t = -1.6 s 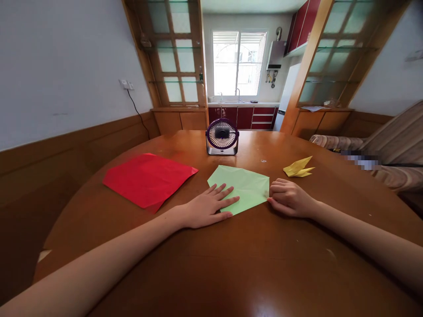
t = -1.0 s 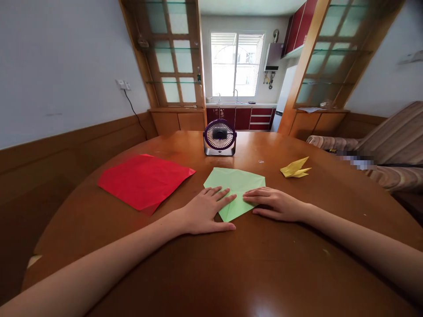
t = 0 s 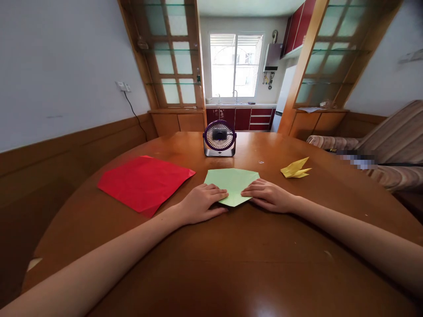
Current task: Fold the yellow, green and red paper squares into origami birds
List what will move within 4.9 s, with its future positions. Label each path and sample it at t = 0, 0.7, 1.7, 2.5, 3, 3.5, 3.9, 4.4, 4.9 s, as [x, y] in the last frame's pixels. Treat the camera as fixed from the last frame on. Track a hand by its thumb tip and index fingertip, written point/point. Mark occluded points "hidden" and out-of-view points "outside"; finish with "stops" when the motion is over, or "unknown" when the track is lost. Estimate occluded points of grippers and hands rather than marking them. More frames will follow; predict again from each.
green origami paper: [233, 186] [232, 186] [232, 186] [230, 188] [231, 188] [239, 188] [241, 187] [243, 187] [245, 188]
left hand: [226, 210]/[229, 198] [223, 203]/[224, 206] [221, 197]/[213, 193] [215, 201]/[209, 198] [212, 202]/[204, 195] [237, 187]/[242, 180] [239, 191]/[242, 181] [241, 193]/[243, 182] [242, 196]/[245, 184]
right hand: [252, 201]/[240, 198] [255, 196]/[250, 197] [253, 190]/[251, 182] [253, 190]/[251, 184] [252, 191]/[251, 185] [252, 191]/[250, 187] [252, 191]/[249, 186] [259, 187]/[255, 188] [267, 192]/[260, 194]

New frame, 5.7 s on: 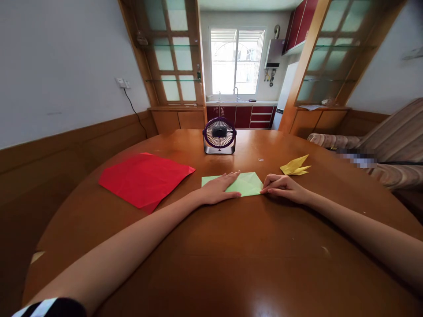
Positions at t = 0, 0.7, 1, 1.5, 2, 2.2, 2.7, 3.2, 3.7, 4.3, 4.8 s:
green origami paper: [241, 185] [238, 184] [238, 184] [240, 184] [239, 185] [239, 185] [240, 185] [238, 185] [231, 187] stops
left hand: [242, 196]/[241, 173] [240, 194]/[232, 164] [240, 192]/[233, 172] [240, 189]/[237, 175] [241, 192]/[236, 175] [241, 192]/[237, 175] [242, 193]/[238, 175] [240, 194]/[236, 175] [215, 197]/[216, 180] [216, 193]/[226, 187] [226, 186]/[228, 185]
right hand: [269, 192]/[261, 194] [269, 191]/[260, 194] [269, 191]/[262, 195] [264, 196]/[250, 189] [271, 199]/[257, 194] [276, 195]/[265, 196] [267, 189]/[254, 185] [262, 204]/[248, 192] [262, 205]/[248, 192] [248, 208]/[234, 196] [246, 209]/[231, 198]

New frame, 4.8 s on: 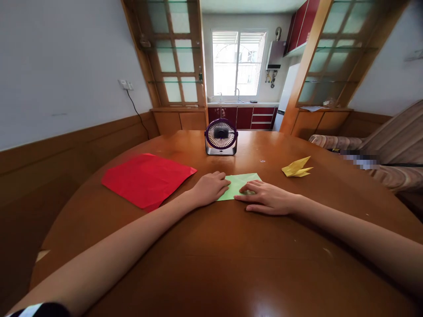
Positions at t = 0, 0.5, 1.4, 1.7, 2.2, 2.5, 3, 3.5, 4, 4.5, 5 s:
left hand: [228, 187]/[229, 186] [227, 188]/[233, 180] [232, 190]/[232, 181] [232, 190]/[232, 182] [227, 187]/[230, 180] [222, 187]/[228, 178] [206, 193]/[216, 186] [202, 193]/[206, 199] [223, 185]/[228, 180] [233, 188]/[233, 176] [233, 187]/[231, 176]
right hand: [248, 210]/[233, 198] [249, 210]/[234, 199] [267, 195]/[270, 201] [263, 189]/[258, 193] [237, 181]/[230, 180] [234, 182]/[229, 179] [235, 182]/[229, 178] [235, 182]/[230, 179] [242, 177]/[235, 177] [240, 183]/[235, 181] [261, 192]/[254, 192]

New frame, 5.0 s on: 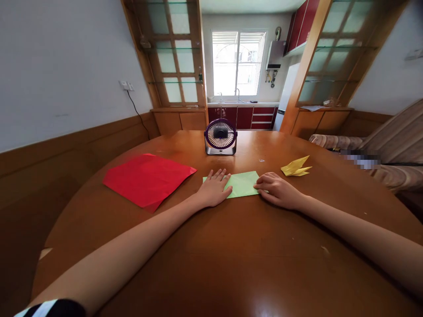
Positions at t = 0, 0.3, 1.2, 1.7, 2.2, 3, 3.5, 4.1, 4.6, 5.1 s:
left hand: [232, 187]/[230, 175] [232, 187]/[230, 175] [230, 192]/[225, 178] [215, 197]/[218, 191] [212, 195]/[206, 202] [234, 191]/[230, 188] unknown
right hand: [259, 192]/[253, 191] [267, 193]/[268, 198] [248, 197]/[237, 184] [248, 197]/[238, 184] [249, 196]/[238, 185] [245, 199]/[241, 197] [245, 200]/[239, 179] [246, 201]/[239, 183] stops

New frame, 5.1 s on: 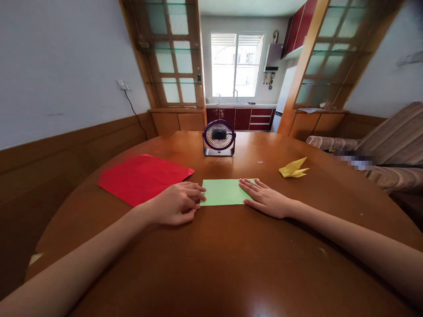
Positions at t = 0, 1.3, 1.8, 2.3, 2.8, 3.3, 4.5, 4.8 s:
green origami paper: [229, 192] [237, 191] [240, 193] [241, 196] [238, 194] stops
left hand: [196, 210]/[199, 217] [232, 199]/[235, 197] [238, 202]/[239, 188] [245, 218]/[240, 191] [239, 210]/[242, 202] [231, 204]/[235, 200] [232, 205]/[239, 202] [233, 205]/[238, 202]
right hand: [245, 203]/[237, 184] [247, 208]/[239, 207] [261, 209]/[246, 205] [259, 205]/[253, 206] [255, 199]/[257, 205] [248, 193]/[247, 193] [242, 192]/[238, 189] [241, 193]/[238, 188]

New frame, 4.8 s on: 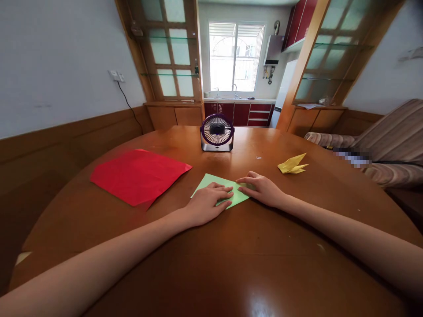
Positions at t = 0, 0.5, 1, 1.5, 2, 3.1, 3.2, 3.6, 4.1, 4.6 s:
right hand: [240, 189]/[236, 185] [240, 188]/[235, 185] [241, 187]/[236, 182] [237, 183]/[240, 184] [240, 186]/[239, 185] [239, 185]/[236, 186] [239, 185]/[236, 186] [239, 185]/[236, 185] [239, 185]/[241, 184] [242, 183]/[245, 184]

